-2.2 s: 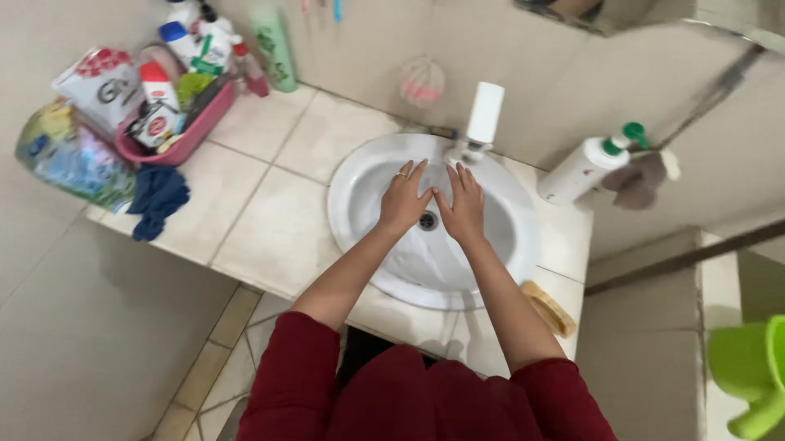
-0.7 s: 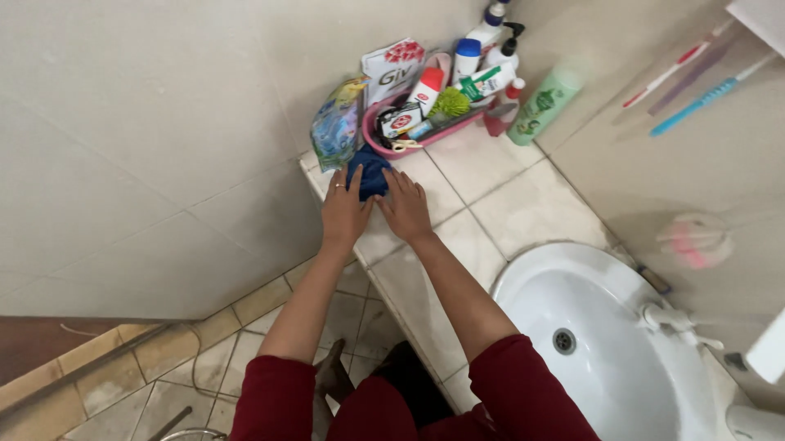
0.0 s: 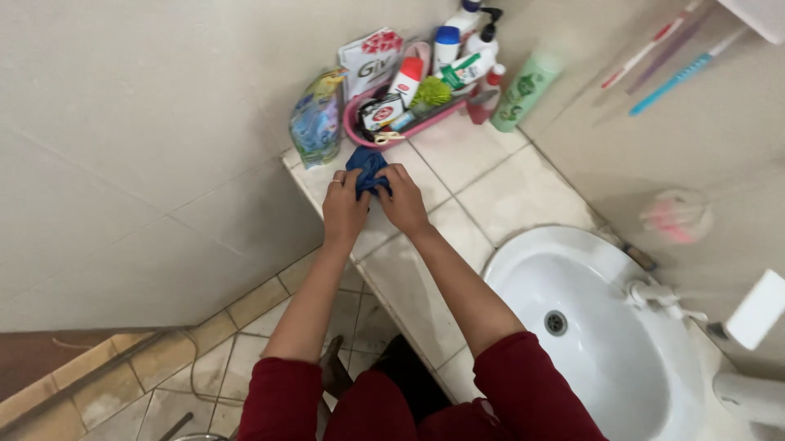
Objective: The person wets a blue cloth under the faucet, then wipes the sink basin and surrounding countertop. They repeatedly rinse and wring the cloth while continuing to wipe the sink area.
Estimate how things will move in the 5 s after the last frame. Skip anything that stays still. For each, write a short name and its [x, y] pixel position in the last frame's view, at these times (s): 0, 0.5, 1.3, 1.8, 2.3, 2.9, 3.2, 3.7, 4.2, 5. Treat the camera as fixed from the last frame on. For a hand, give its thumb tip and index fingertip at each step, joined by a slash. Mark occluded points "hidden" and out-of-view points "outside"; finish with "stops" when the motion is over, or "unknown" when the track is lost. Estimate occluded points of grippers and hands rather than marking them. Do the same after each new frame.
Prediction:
blue cloth: [367, 169] [486, 161] [678, 202] outside outside outside outside outside outside outside
left hand: [364, 194]/[360, 173] [473, 183]/[477, 161] [655, 224]/[682, 210] [777, 268]/outside [764, 332]/outside [776, 282]/outside [766, 300]/outside [765, 302]/outside [764, 331]/outside outside
right hand: [376, 187]/[376, 178] [488, 182]/[499, 162] [643, 236]/[714, 196] [772, 278]/outside [768, 335]/outside [775, 292]/outside [767, 304]/outside [763, 305]/outside [760, 330]/outside outside

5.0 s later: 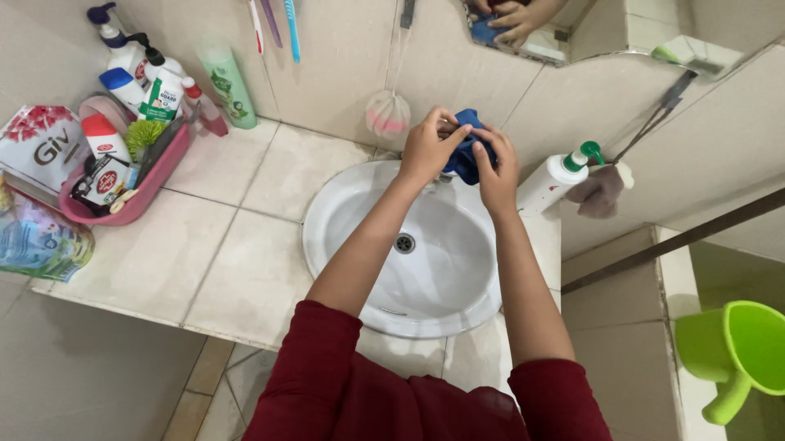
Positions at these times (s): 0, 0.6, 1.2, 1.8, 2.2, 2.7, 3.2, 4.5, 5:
blue cloth: [467, 147] [472, 145] [499, 158] [483, 158] [455, 166] [461, 172] [460, 145] [464, 156] [462, 131]
left hand: [468, 128]/[457, 124] [467, 134]/[467, 123] [503, 119]/[504, 112] [490, 134]/[481, 136] [454, 144]/[461, 129] [442, 156]/[465, 142] [452, 137]/[462, 113] [449, 150]/[461, 130] [453, 131]/[463, 109]
right hand: [477, 142]/[472, 129] [474, 142]/[486, 115] [512, 127]/[528, 121] [472, 155]/[506, 118] [449, 158]/[459, 131] [452, 167]/[463, 145] [460, 131]/[460, 115] [457, 154]/[460, 133] [458, 132]/[462, 114]

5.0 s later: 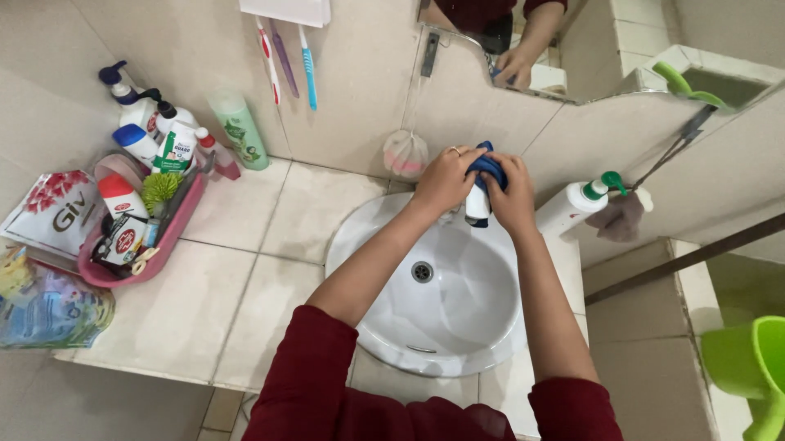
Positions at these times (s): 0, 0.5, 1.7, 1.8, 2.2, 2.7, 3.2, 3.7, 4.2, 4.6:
blue cloth: [487, 172] [484, 179] [484, 204] [486, 196] [483, 183] [481, 182] [479, 209] [479, 186] [482, 176] [481, 204]
left hand: [477, 172]/[486, 150] [472, 176]/[484, 154] [472, 200]/[481, 180] [472, 192]/[482, 171] [474, 182]/[482, 161] [471, 183]/[481, 160] [469, 210]/[479, 186] [470, 188]/[479, 164] [472, 174]/[481, 153] [468, 200]/[478, 180]
right hand: [482, 172]/[486, 155] [480, 179]/[482, 160] [480, 201]/[483, 181] [481, 192]/[484, 174] [482, 185]/[482, 166] [480, 183]/[480, 164] [480, 209]/[479, 190] [479, 188]/[479, 169] [482, 175]/[480, 157] [479, 203]/[478, 183]

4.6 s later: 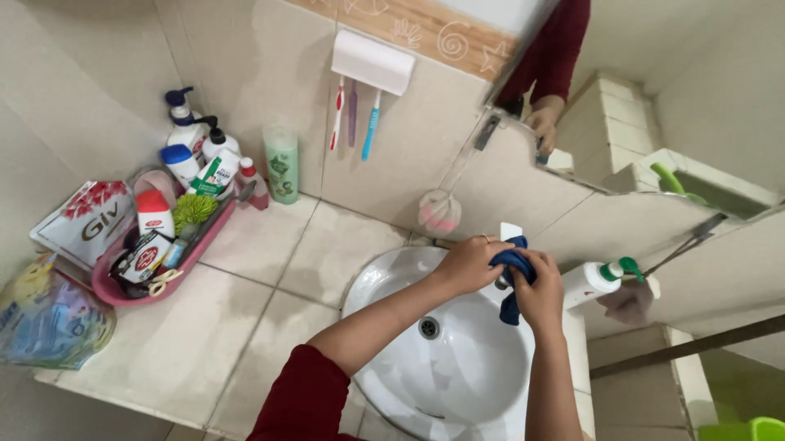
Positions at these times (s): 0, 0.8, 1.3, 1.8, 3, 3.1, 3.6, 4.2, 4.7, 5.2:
blue cloth: [514, 269] [518, 288] [535, 333] [523, 302] [510, 301] [508, 297] [533, 324] [535, 325] [541, 351] [507, 296]
left hand: [503, 264]/[514, 247] [510, 283]/[520, 265] [525, 329]/[534, 310] [515, 306]/[517, 279] [503, 300]/[504, 285] [500, 298]/[501, 283] [520, 317]/[528, 307] [525, 319]/[530, 305] [535, 344]/[536, 330] [499, 304]/[499, 288]
right hand: [511, 268]/[513, 250] [514, 283]/[516, 266] [530, 332]/[531, 314] [519, 297]/[517, 283] [507, 299]/[505, 286] [505, 294]/[504, 282] [533, 320]/[529, 306] [533, 320]/[531, 305] [541, 345]/[538, 329] [503, 290]/[502, 278]

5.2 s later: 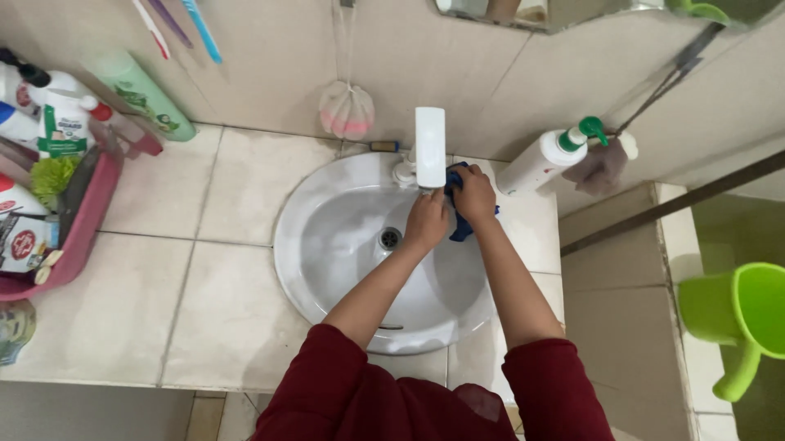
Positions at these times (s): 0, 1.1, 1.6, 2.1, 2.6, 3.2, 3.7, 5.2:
blue cloth: [456, 194] [435, 210] [396, 209] [345, 167] [353, 169] [354, 180] [358, 170] [343, 172]
left hand: [445, 205]/[445, 186] [419, 212]/[421, 188] [386, 216]/[387, 192] [339, 182]/[329, 162] [343, 177]/[344, 155] [348, 191]/[350, 171] [351, 179]/[353, 162] [318, 167]/[328, 142]
right hand: [454, 187]/[452, 172] [432, 209]/[434, 188] [391, 225]/[398, 193] [363, 169]/[347, 159] [371, 169]/[356, 159] [374, 179]/[359, 170] [375, 170]/[364, 159] [352, 156]/[356, 148]

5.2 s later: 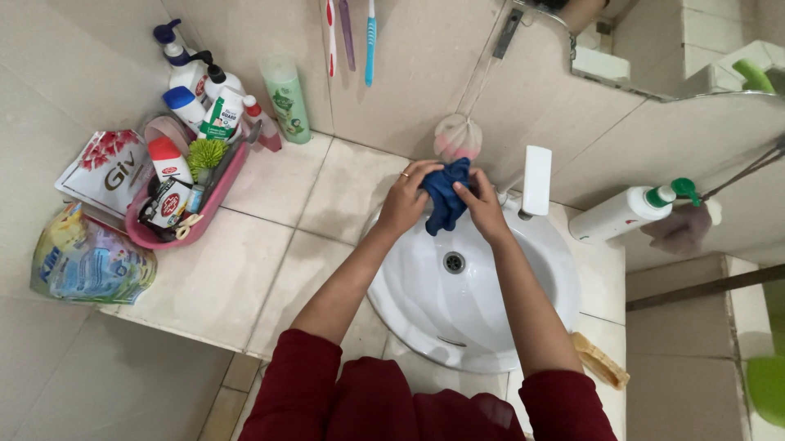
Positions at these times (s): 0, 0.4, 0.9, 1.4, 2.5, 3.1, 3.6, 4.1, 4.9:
left hand: [426, 187]/[445, 166] [422, 176]/[420, 166] [444, 172]/[444, 169] [439, 188]/[420, 147] [394, 158]/[397, 143] [405, 202]/[396, 165] [393, 162]/[377, 135] [385, 170]/[381, 127] [383, 160]/[379, 149]
right hand: [453, 183]/[456, 176] [463, 173]/[469, 163] [470, 174]/[473, 164] [495, 171]/[505, 165] [496, 170]/[503, 172] [506, 177]/[515, 178] [507, 175]/[524, 175] [503, 179]/[530, 178] [504, 192]/[516, 189]

